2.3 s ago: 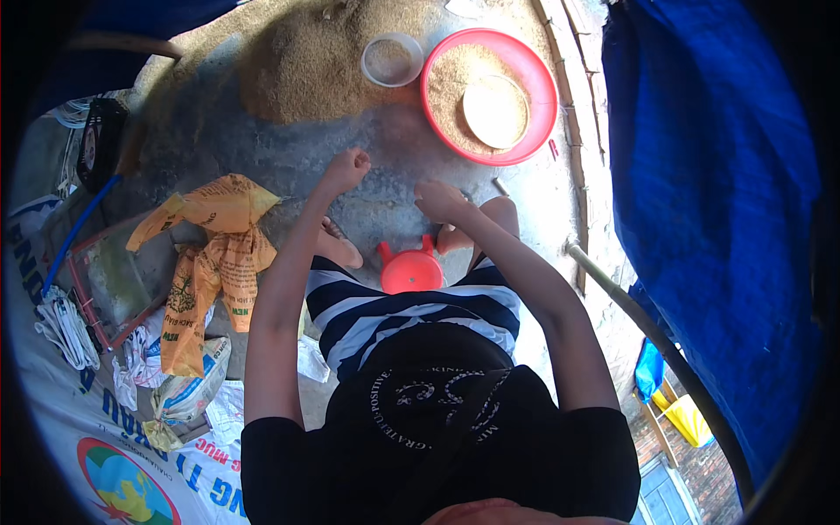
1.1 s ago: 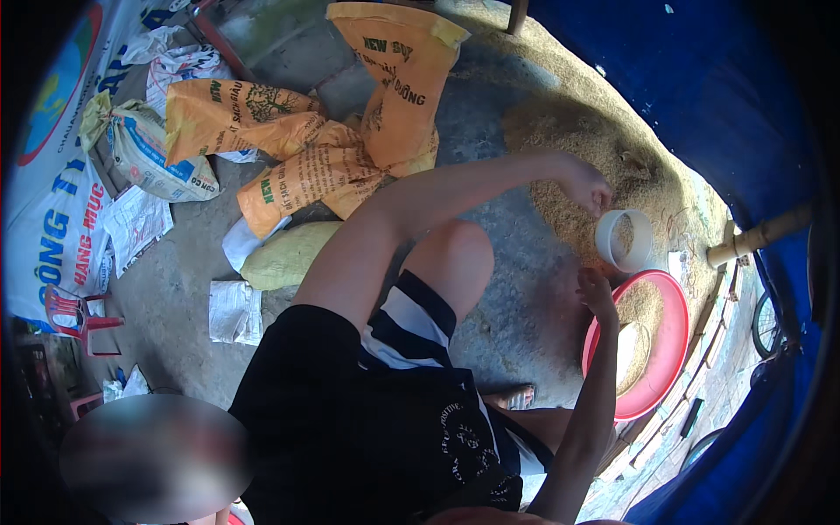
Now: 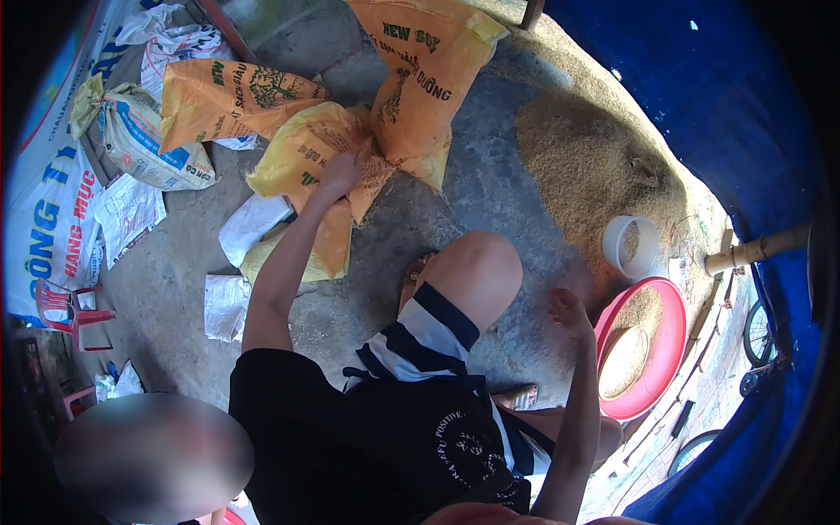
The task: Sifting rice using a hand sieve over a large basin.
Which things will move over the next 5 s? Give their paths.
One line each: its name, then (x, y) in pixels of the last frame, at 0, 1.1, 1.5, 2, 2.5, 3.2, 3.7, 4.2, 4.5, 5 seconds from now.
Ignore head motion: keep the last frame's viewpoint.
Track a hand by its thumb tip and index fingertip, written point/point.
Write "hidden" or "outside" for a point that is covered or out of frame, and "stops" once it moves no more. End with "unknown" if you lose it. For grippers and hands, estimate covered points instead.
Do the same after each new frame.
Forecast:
orange printed soil sack: (239, 100) (239, 100) (239, 100) (225, 99) (255, 121) (183, 135) (185, 55) (596, 45) (578, 98) (519, 129)
orange printed soil sack: (319, 164) (316, 189) stops
left hand: (358, 159)/(350, 162) (282, 201)/(284, 198) (238, 108)/(202, 112) (189, 94)/(193, 89) (240, 125)/(246, 123) (177, 64)/(182, 62) outside outside (605, 33)/(606, 30) (550, 96)/(529, 75)
right hand: (553, 297)/(552, 291) (554, 306)/(554, 300) (559, 305)/(557, 298) (547, 300)/(544, 295) (551, 310)/(548, 305) (559, 312)/(555, 308) (551, 309)/(548, 310) (560, 356)/(558, 355) (565, 346)/(560, 346) (573, 337)/(567, 341)

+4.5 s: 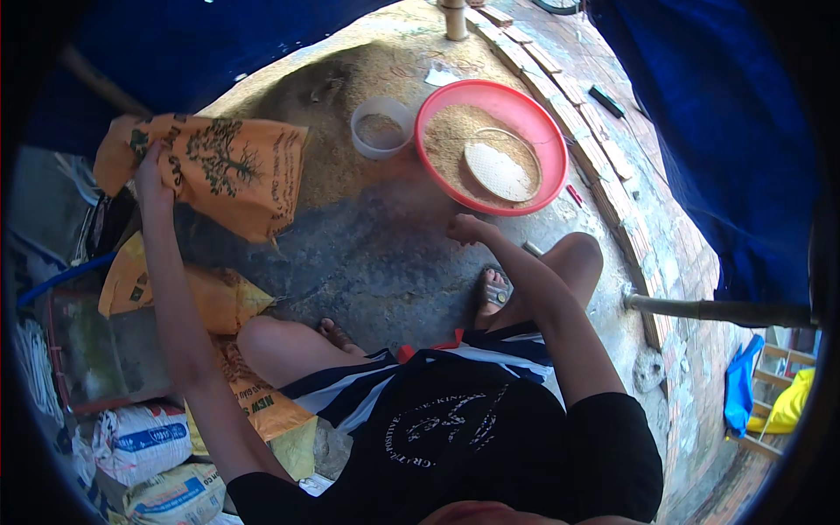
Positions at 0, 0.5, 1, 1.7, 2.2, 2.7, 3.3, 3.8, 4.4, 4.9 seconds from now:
orange printed soil sack: (213, 168) (239, 218) stops
large red plastic basin: (491, 147) (491, 147) (491, 147) (494, 151) (493, 195) stops
left hand: (155, 142)/(157, 135) (203, 197)/(188, 204) (354, 185)/(345, 184) (395, 239)/(396, 239) (424, 231)/(406, 219) (446, 247)/(421, 220) (447, 248)/(425, 220) (444, 247)/(423, 219) (434, 242)/(421, 222) (376, 181)/(375, 172)
right hand: (450, 234)/(452, 236) (441, 225)/(445, 231) (450, 224)/(450, 219) (475, 210)/(474, 208) (477, 243)/(487, 246) (499, 215)/(496, 204) (493, 210)/(491, 210) (605, 159)/(607, 153) (434, 214)/(437, 212) (430, 236)/(432, 210)

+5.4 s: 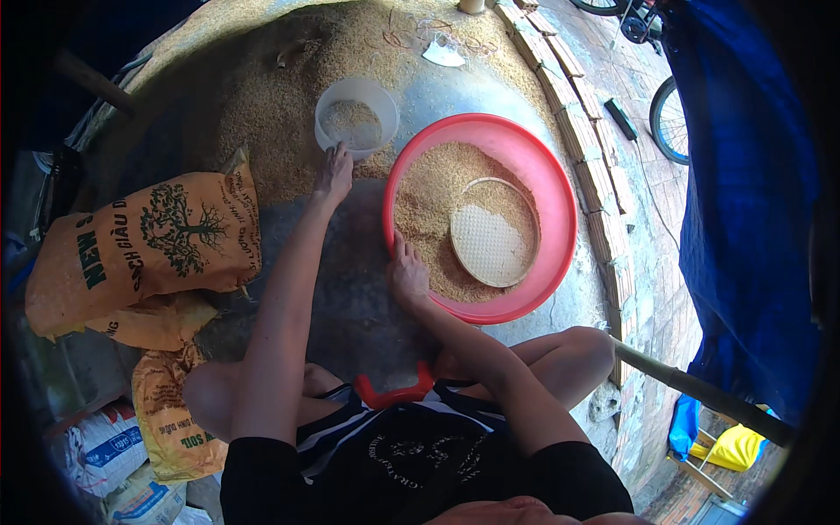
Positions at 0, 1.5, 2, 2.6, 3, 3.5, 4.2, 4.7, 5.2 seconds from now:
large red plastic basin: (479, 218) (447, 205) (470, 207) (453, 225) (435, 226) stops
round woven hand sieve: (495, 232) (495, 232) (495, 232) (468, 244) (450, 236) (487, 238) (438, 269) (484, 254) (462, 269)
clear plastic tub: (356, 118) (566, 306) (579, 316) stops
left hand: (342, 166)/(342, 154) (397, 248)/(385, 239) (402, 248)/(398, 245) (356, 254)/(352, 254) (352, 261)/(340, 254) (358, 246)/(346, 221) (400, 250)/(383, 220) (384, 271)/(365, 248) (411, 249)/(400, 223)
right hand: (395, 261)/(401, 231) (564, 283)/(557, 285) (551, 239)/(558, 240) (473, 255)/(491, 256) (475, 256)/(473, 256) (521, 242)/(524, 232) (476, 272)/(475, 259) (520, 255)/(522, 243) (498, 265)/(495, 258)

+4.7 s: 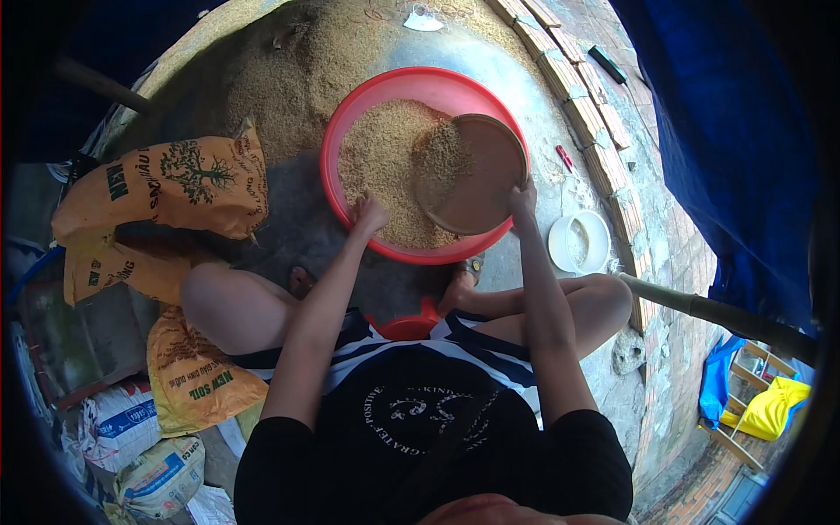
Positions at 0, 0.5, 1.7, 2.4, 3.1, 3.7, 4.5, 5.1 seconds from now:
round woven hand sieve: (470, 175) (452, 192) (416, 153) (420, 169) (429, 158) (428, 162) (427, 150) (424, 168)
left hand: (384, 212)/(366, 193) (406, 185)/(394, 163) (349, 161)/(345, 150) (349, 164)/(349, 160) (355, 156)/(356, 152) (356, 155)/(356, 155) (354, 156)/(355, 161) (357, 157)/(357, 161)
right hand: (514, 185)/(514, 175) (493, 197)/(491, 192) (475, 197)/(480, 198) (475, 191)/(479, 191) (483, 192)/(488, 193) (484, 191)/(484, 193) (483, 188)/(482, 193) (470, 198)/(468, 203)

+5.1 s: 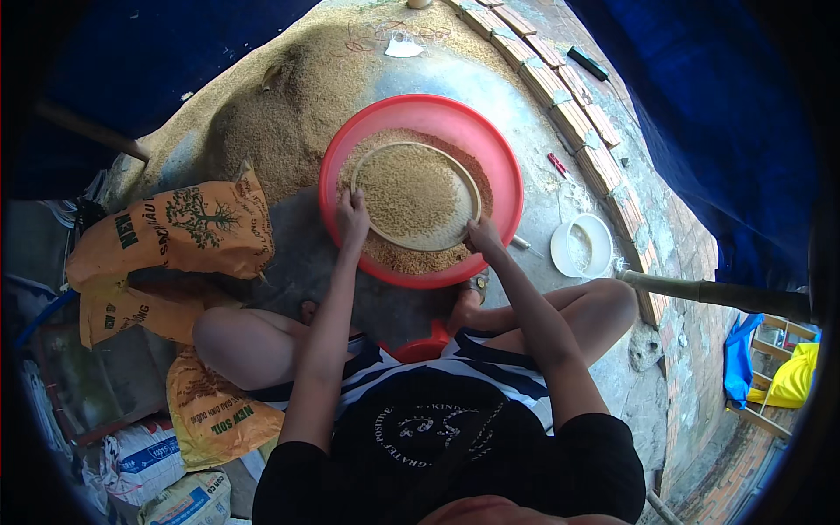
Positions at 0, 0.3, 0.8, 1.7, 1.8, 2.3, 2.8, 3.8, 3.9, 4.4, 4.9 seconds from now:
large red plastic basin: (421, 190) (421, 190) (421, 190) (421, 190) (421, 190) (421, 190) (421, 190) (418, 190) (417, 191) (362, 221) (353, 226)
round woven hand sieve: (416, 196) (411, 184) (413, 186) (410, 206) (417, 198) (417, 204) (416, 208) (461, 182) (458, 181) (405, 189) (338, 200)
left hand: (353, 191)/(354, 195) (345, 198)/(347, 192) (348, 197)/(347, 191) (350, 199)/(351, 197) (356, 198)/(356, 197) (356, 202)/(355, 198) (358, 205)/(355, 202) (349, 233)/(322, 221) (344, 231)/(318, 218) (275, 233)/(261, 221) (309, 236)/(302, 233)
right hand: (466, 219)/(465, 224) (470, 215)/(475, 213) (472, 213)/(475, 212) (463, 227)/(467, 226) (468, 227)/(473, 226) (469, 226)/(474, 226) (464, 231)/(468, 233) (493, 212)/(489, 203) (488, 212)/(482, 203) (448, 212)/(440, 206) (371, 229)/(361, 226)

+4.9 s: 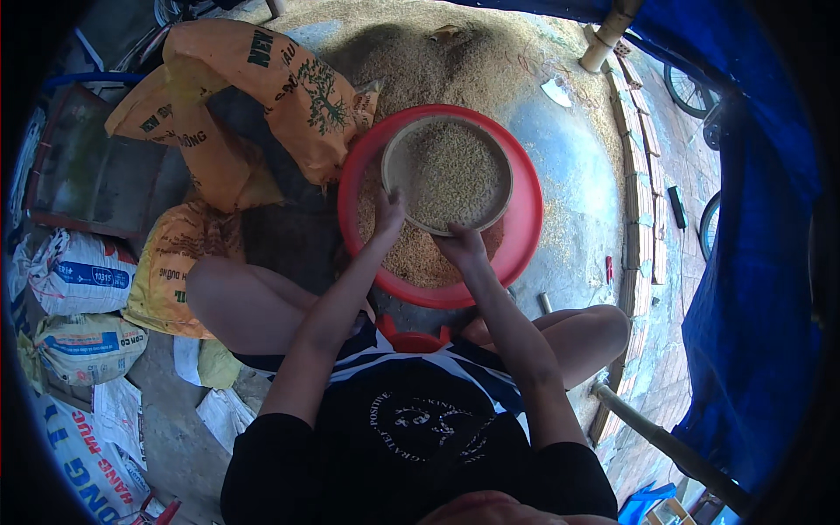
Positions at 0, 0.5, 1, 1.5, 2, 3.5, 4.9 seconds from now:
round woven hand sieve: (446, 175) (428, 186) (428, 182) (448, 187) (459, 189) (470, 172) (461, 197)
left hand: (401, 185)/(392, 178) (363, 166)/(365, 168) (355, 163)/(360, 169) (377, 158)/(378, 155) (399, 156)/(395, 149) (399, 148)/(399, 161) (396, 175)/(403, 176)
right hand: (457, 219)/(447, 209) (490, 205)/(495, 201) (486, 212)/(496, 204) (501, 223)/(511, 213) (509, 227)/(522, 218) (518, 224)/(530, 216) (509, 237)/(519, 227)

